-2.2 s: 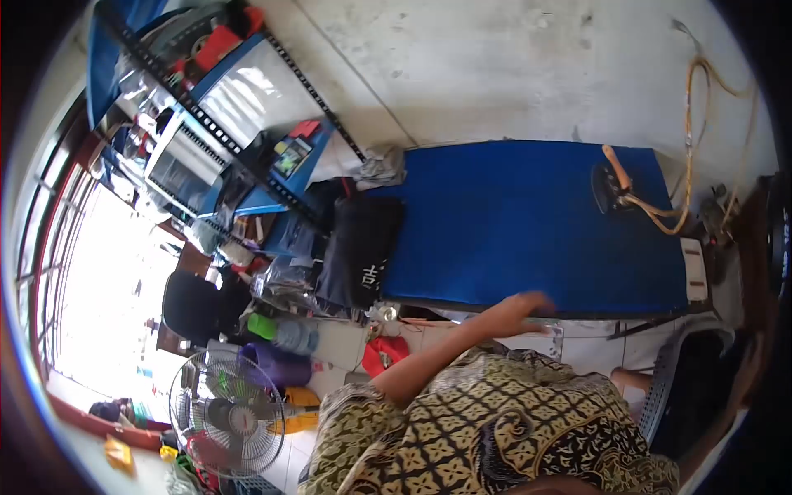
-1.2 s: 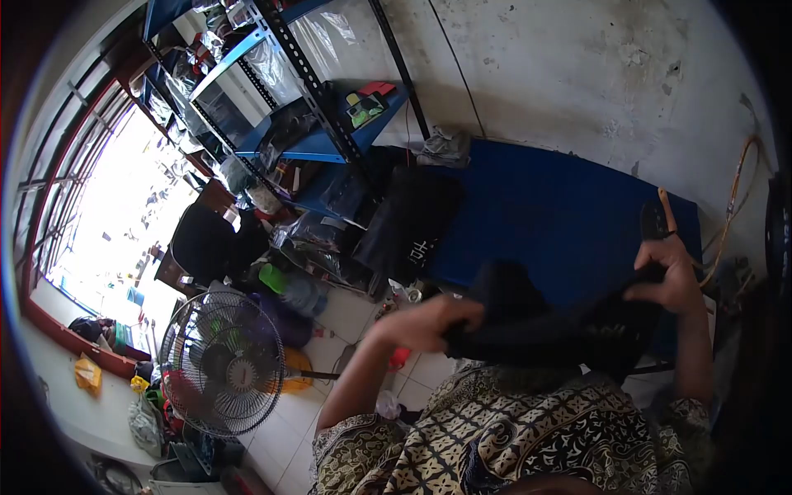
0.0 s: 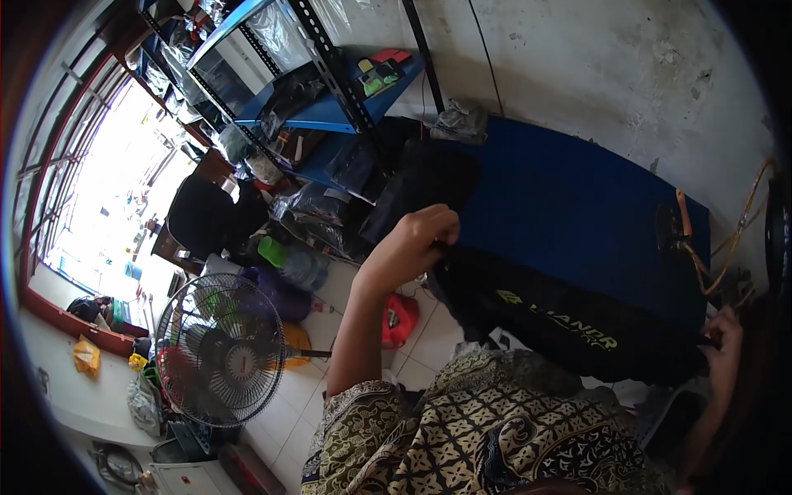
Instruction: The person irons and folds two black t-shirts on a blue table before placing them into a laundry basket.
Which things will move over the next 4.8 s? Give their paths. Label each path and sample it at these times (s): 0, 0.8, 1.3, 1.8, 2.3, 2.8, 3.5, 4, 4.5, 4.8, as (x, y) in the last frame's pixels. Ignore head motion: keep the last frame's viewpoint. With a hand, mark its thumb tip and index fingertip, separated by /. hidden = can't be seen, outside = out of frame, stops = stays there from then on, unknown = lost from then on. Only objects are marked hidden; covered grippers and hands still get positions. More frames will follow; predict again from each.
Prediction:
black t-shirt with yellow KIANDRA print: (557, 322) (595, 310) (605, 280) (585, 276) (578, 285) (609, 271) (622, 265) (659, 69) (660, 178) (618, 226)
steam iron with wooden handle: (673, 224) (673, 224) (673, 224) (665, 204) (562, 213) (690, 262) (717, 254) stops
left hand: (444, 251)/(448, 240) (500, 236)/(497, 234) (579, 252)/(582, 232) (489, 240)/(484, 238) (484, 250)/(479, 250) (558, 225)/(556, 221) (665, 230)/(663, 224) outside (480, 143)/(483, 143) (516, 234)/(514, 231)
right hand: (695, 351)/(703, 331) (682, 311)/(687, 317) (652, 253)/(661, 230) (667, 201)/(668, 211) (573, 227)/(578, 212) (691, 277)/(693, 275) (690, 306)/(694, 299) unknown

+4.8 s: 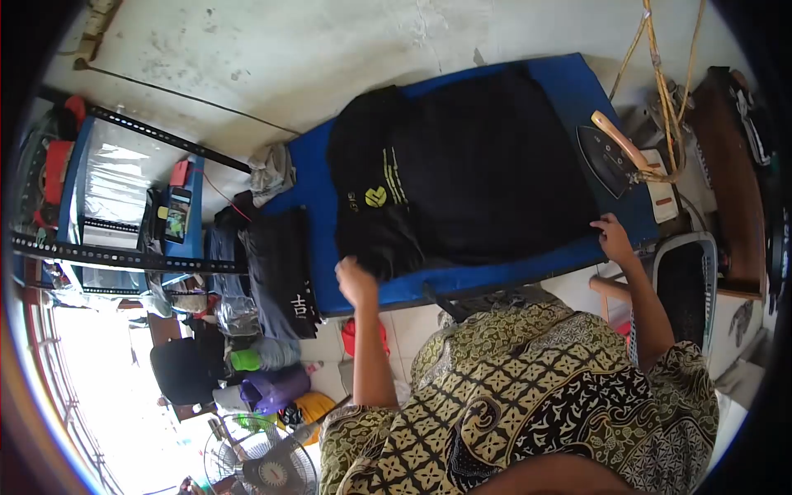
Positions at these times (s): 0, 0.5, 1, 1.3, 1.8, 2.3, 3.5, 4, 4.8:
black t-shirt with yellow KIANDRA print: (460, 173) (462, 189) (460, 192) (411, 283) (464, 147) (410, 117) (467, 195) (441, 235) (337, 129)
left hand: (359, 263)/(356, 260) (388, 314)/(387, 314) (361, 278)/(350, 282) (243, 301)/(248, 288) (167, 136)/(169, 133) (241, 217)/(239, 211) (391, 330)/(381, 326) (358, 417)/(349, 407) (235, 251)/(226, 236)
right hand: (602, 236)/(591, 225) (603, 230)/(607, 222) (652, 161)/(650, 152) (746, 189)/(751, 122) outside (661, 107)/(653, 99) (602, 235)/(599, 227) (399, 185)/(391, 192) (625, 19)/outside

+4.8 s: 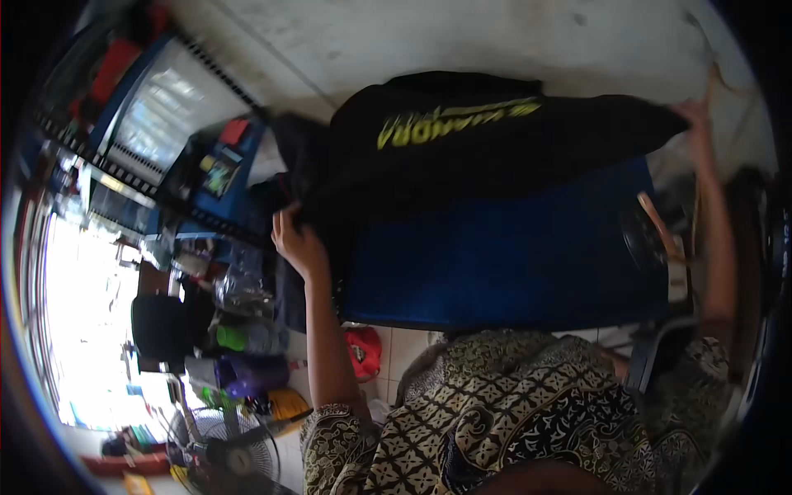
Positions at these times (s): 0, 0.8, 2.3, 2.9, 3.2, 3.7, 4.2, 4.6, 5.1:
black t-shirt with yellow KIANDRA print: (458, 142) (470, 198) (481, 195) (471, 194) (473, 203) (454, 214) (463, 211) (481, 213) (453, 350)
steam iron with wooden handle: (647, 235) (647, 235) (647, 235) (637, 207) (636, 221) (506, 287) (589, 237) (623, 206) (623, 206)
left hand: (301, 224)/(297, 206) (465, 275)/(451, 277) (537, 214)/(538, 206) (562, 297)/(575, 275) (488, 275)/(478, 260) (436, 301)/(426, 307) (433, 300)/(429, 304) (536, 320)/(526, 320) (371, 447)/(362, 431)
right hand: (688, 120)/(675, 99) (606, 265)/(610, 267) (589, 238)/(589, 230) (637, 226)/(652, 200) (640, 217)/(647, 222) (522, 292)/(523, 269) (598, 228)/(602, 224) (577, 179)/(579, 151) (448, 273)/(436, 267)

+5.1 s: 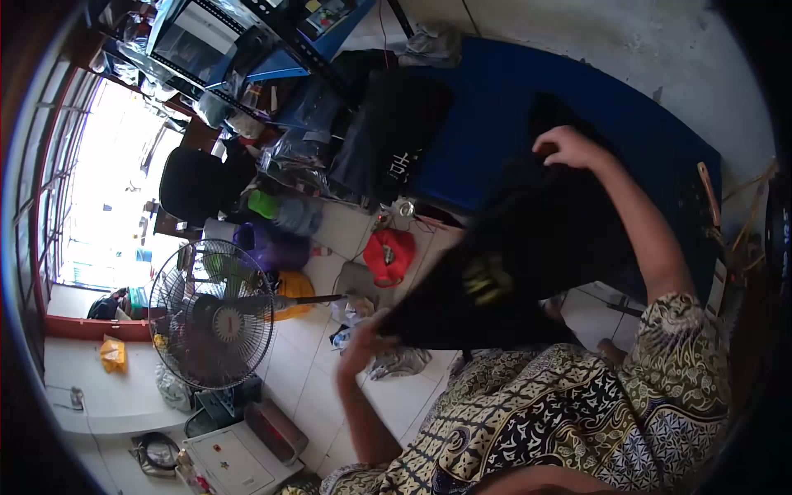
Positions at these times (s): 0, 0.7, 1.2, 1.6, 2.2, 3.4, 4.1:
black t-shirt with yellow KIANDRA print: (532, 247) (485, 332) (578, 191) (597, 174) (588, 190) (588, 202) (594, 188)
left hand: (395, 340)/(391, 317) (334, 149)/(336, 137) (591, 156)/(594, 138) (626, 213)/(627, 195) (607, 248)/(623, 235) (621, 181)/(622, 171) (617, 155)/(612, 147)
right hand: (546, 168)/(535, 159) (645, 368)/(637, 351) (651, 209)/(660, 197) (657, 230)/(666, 224) (642, 266)/(647, 273) (661, 237)/(663, 244) (649, 214)/(665, 199)

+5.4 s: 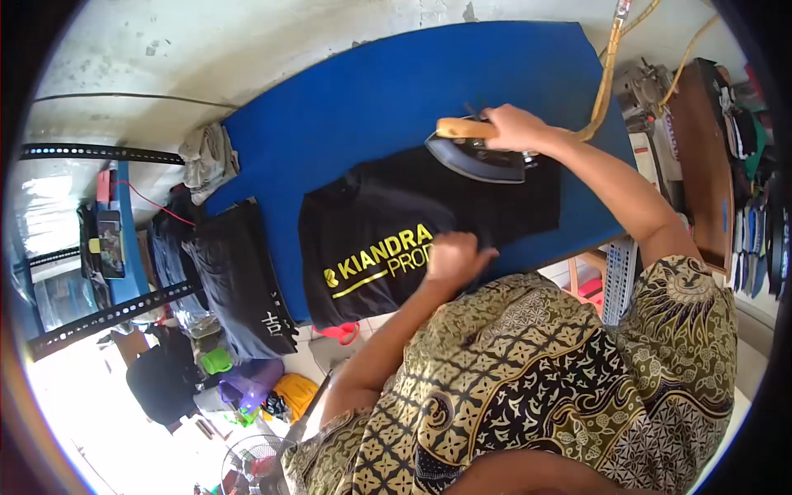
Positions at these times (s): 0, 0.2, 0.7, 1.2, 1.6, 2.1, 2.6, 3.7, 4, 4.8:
black t-shirt with yellow KIANDRA print: (408, 229) (410, 229) (461, 230) (446, 217) (351, 104) (439, 19) (446, 147) (452, 183) (456, 202) (467, 150)
steam iron with wooden handle: (476, 151) (506, 165) (558, 184) (604, 137) stops
left hand: (486, 245)/(462, 247) (487, 270)/(476, 270) (463, 186)/(456, 183) (434, 116)/(421, 108) unknown
right hand: (490, 142)/(487, 125) (524, 165)/(516, 145) (577, 185)/(577, 169) (544, 218)/(561, 183) outside (703, 110)/(705, 76) (606, 212)/(599, 200) (602, 222)/(608, 219) (612, 234)/(614, 227) (537, 50)/(540, 44)

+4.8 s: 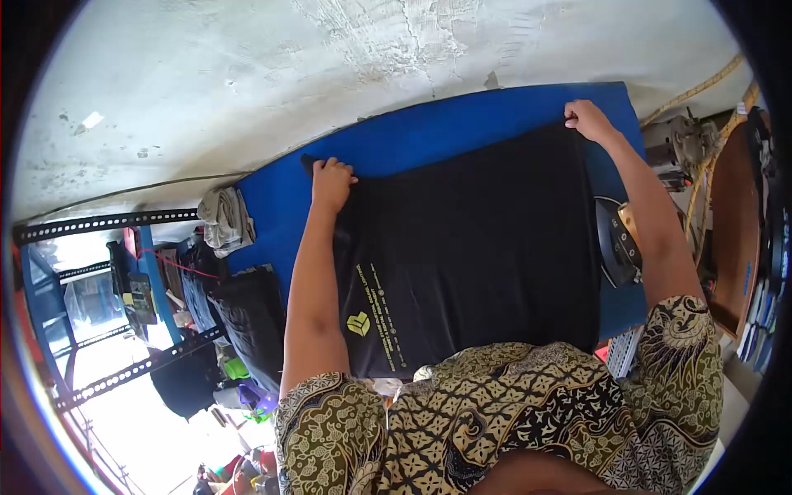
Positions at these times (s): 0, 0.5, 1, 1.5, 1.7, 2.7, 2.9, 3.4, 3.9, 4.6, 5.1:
black t-shirt with yellow KIANDRA print: (470, 254) (450, 265) (438, 270) (446, 257) (447, 258) (446, 279) (449, 278) (451, 296) (438, 285) (427, 284) (429, 301)
steam iron with wooden handle: (618, 240) (622, 238) (521, 245) (601, 169) (628, 169) (626, 241) (626, 241) (626, 241) (626, 241) (626, 241) hidden
left hand: (354, 181)/(346, 170) (306, 242)/(298, 249) (295, 239)/(300, 242) (296, 234)/(293, 230) (304, 236)/(296, 229) (429, 328)/(419, 301) (448, 375)/(435, 347) (406, 379)/(402, 378) (312, 328)/(310, 333) (377, 346)/(363, 341) (424, 377)/(418, 370)
right hand: (571, 124)/(574, 118) (628, 231)/(652, 215) (540, 243)/(548, 227) (614, 165)/(617, 171) (634, 150)/(644, 123) (526, 283)/(536, 260) (562, 316)/(578, 292) (593, 331)/(595, 329) (585, 245)/(597, 241) (585, 301)/(599, 282) (620, 133)/(613, 124)

